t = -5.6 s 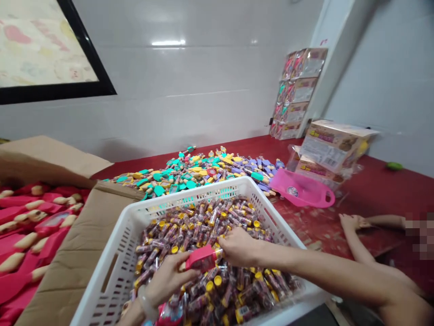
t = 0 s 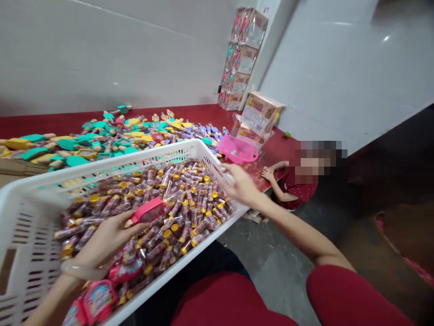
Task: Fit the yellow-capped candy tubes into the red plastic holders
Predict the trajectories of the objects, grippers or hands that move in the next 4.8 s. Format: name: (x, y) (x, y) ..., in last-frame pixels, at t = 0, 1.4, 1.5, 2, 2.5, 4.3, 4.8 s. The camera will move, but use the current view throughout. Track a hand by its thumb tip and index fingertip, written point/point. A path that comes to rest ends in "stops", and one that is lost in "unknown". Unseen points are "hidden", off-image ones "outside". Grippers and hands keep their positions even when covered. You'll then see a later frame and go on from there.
red plastic holder: (149, 211) (153, 215) (150, 215) (146, 209) (141, 205) (145, 209) (144, 209)
left hand: (149, 221)/(143, 220) (155, 227)/(152, 218) (152, 225)/(152, 223) (142, 219)/(137, 220) (140, 215)/(139, 207) (142, 220)/(138, 211) unknown
right hand: (220, 184)/(218, 169) (169, 206)/(170, 212) (169, 206)/(161, 201) (169, 190)/(169, 187) (167, 188)/(177, 195) (166, 195)/(173, 198) (171, 193)/(169, 182)

